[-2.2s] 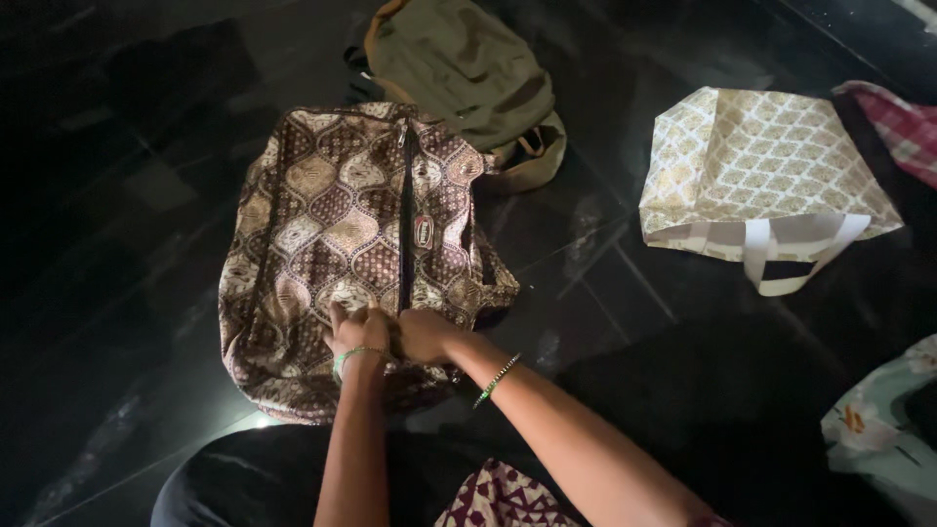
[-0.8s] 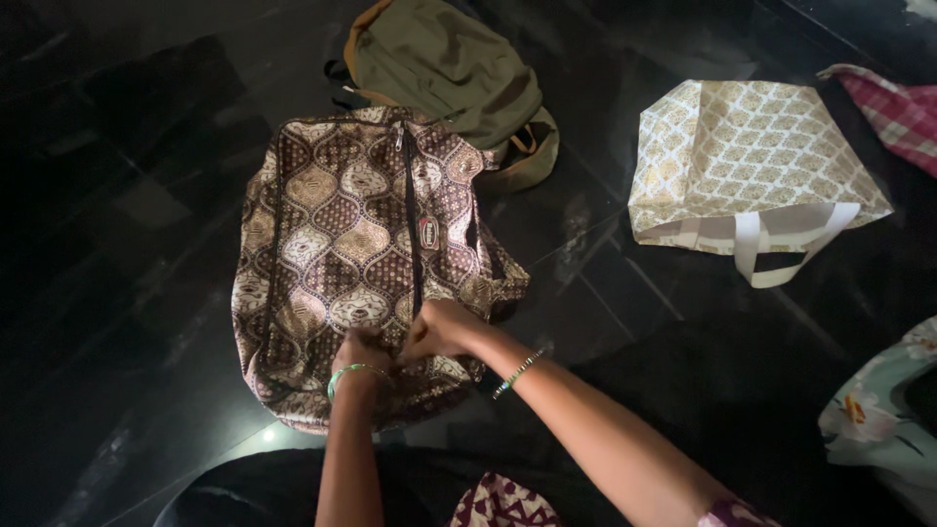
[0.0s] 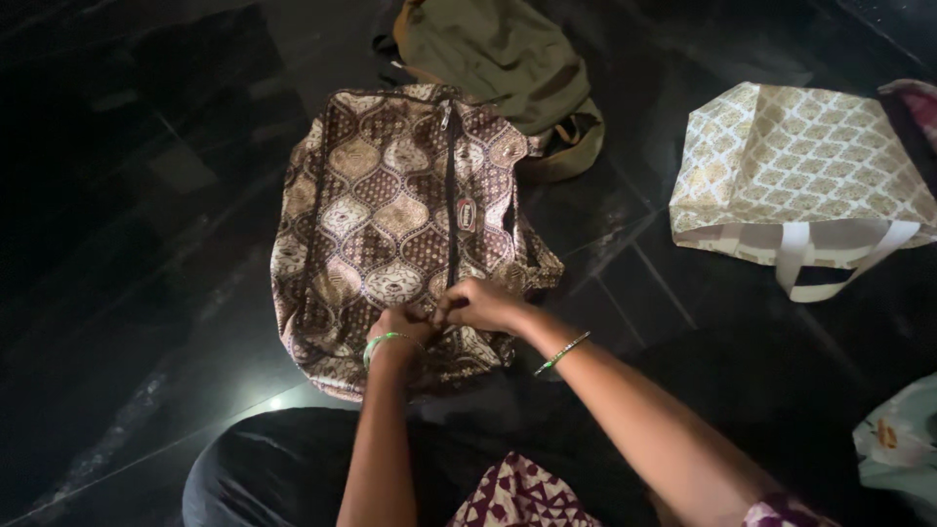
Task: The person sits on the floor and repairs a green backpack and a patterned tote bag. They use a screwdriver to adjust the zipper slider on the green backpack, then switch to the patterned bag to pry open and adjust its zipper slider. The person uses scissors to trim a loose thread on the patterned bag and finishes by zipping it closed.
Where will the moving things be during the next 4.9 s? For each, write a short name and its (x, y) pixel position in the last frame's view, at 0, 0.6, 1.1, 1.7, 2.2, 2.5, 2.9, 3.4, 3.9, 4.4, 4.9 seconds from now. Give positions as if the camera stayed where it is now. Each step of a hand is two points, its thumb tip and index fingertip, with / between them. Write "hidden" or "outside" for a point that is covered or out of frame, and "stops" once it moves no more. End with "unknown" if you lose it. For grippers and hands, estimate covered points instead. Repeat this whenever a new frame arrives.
brown patterned zippered tote bag: (403, 239) (410, 243) (409, 238) (407, 238) (404, 239) (406, 238) (407, 235) (404, 229) (393, 243) (385, 221) (375, 208)
left hand: (440, 327)/(419, 318) (425, 327)/(425, 302) (433, 333)/(423, 304) (427, 325)/(425, 301) (434, 328)/(423, 299) (444, 335)/(421, 305) (436, 325)/(418, 316) (424, 243)/(428, 224) (430, 178)/(419, 153) (419, 120)/(408, 93) (407, 58)/(405, 44)
right hand: (451, 324)/(444, 318) (450, 344)/(439, 335) (444, 337)/(440, 328) (460, 335)/(453, 339) (455, 324)/(450, 323) (457, 324)/(455, 337) (460, 321)/(455, 337) (458, 245)/(446, 230) (447, 154)/(433, 133) (433, 91)/(429, 78) (411, 99)/(422, 87)

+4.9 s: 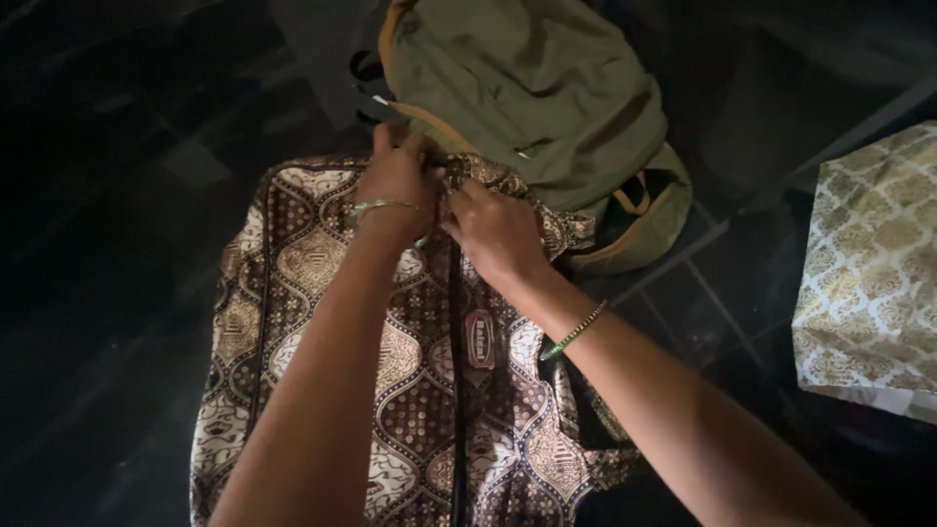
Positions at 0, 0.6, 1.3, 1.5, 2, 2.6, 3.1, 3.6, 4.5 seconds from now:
brown patterned zippered tote bag: (398, 373) (382, 378) (384, 372) (379, 360) (392, 351) (395, 347) (399, 351) (400, 332) (403, 342)
left hand: (436, 171)/(433, 153) (387, 150)/(368, 159) (430, 358)/(436, 313) (453, 319)/(447, 308) (453, 320)/(432, 274) (476, 381)/(470, 325) (492, 385)/(464, 340) (491, 385)/(480, 345) (488, 394)/(477, 348)
right hand: (443, 227)/(457, 210) (426, 235)/(418, 245) (446, 374)/(440, 363) (452, 372)/(456, 364) (494, 417)/(505, 425) (497, 408)/(492, 405) (533, 417)/(526, 406) (530, 406)/(528, 399) (499, 383)/(501, 391)

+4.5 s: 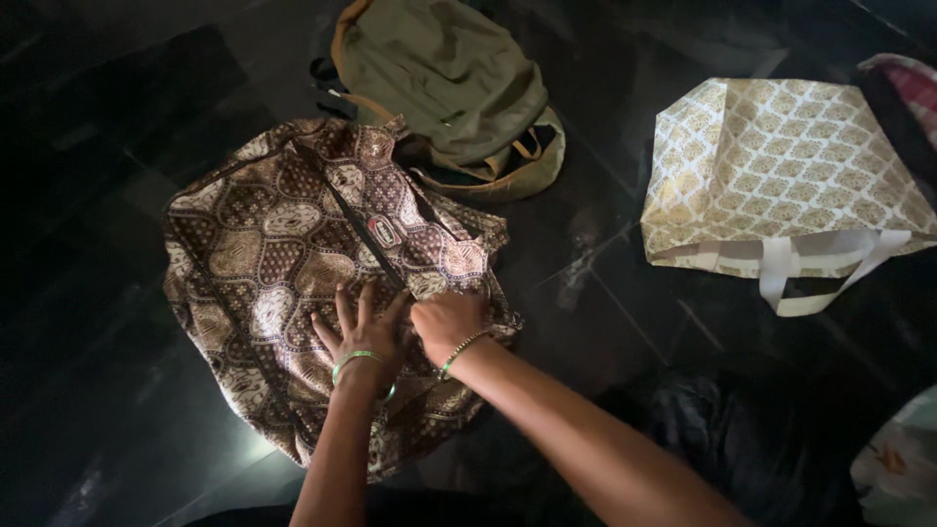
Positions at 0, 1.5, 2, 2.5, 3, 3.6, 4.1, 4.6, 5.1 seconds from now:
brown patterned zippered tote bag: (334, 290) (323, 287) (328, 268) (387, 286) (404, 282) (406, 266) (363, 265) stops
left hand: (414, 329)/(404, 291) (402, 336)/(392, 291) (366, 305)/(338, 249) (321, 292)/(368, 223) (318, 279)/(320, 272) (227, 309)/(211, 298) (279, 324)/(261, 302) (340, 339)/(342, 319) (293, 347)/(288, 340)
right hand: (428, 321)/(431, 328) (450, 277)/(467, 259) (393, 197)/(368, 146) (409, 302)/(432, 308) (414, 300)/(409, 293) (448, 282)/(409, 242) (397, 326)/(383, 270) (396, 287)/(377, 267) (396, 296)/(370, 261)

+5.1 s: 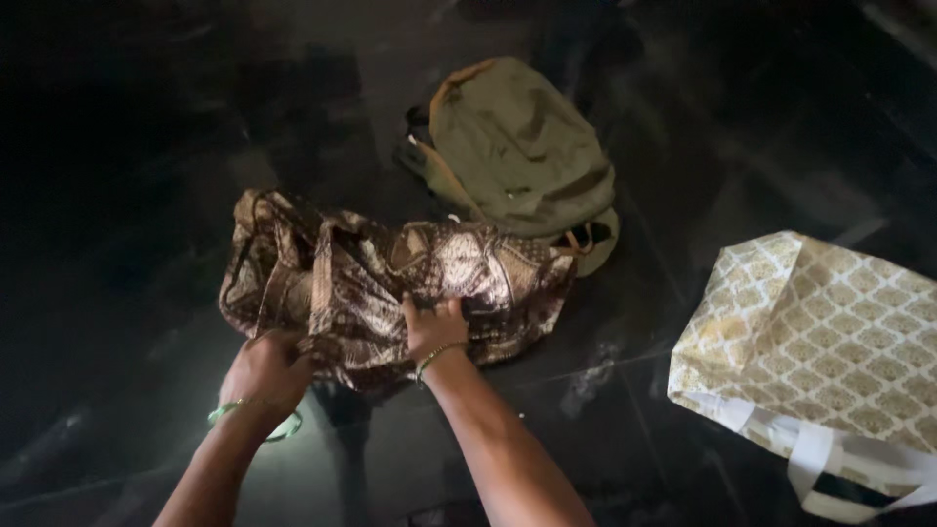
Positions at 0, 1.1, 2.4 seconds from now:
brown patterned zippered tote bag: (392, 290) (401, 302) (414, 347)
left hand: (304, 355)/(303, 345) (268, 317)/(264, 295) (353, 386)/(352, 382)
right hand: (417, 333)/(405, 290) (401, 330)/(414, 309) (406, 377)/(416, 368)

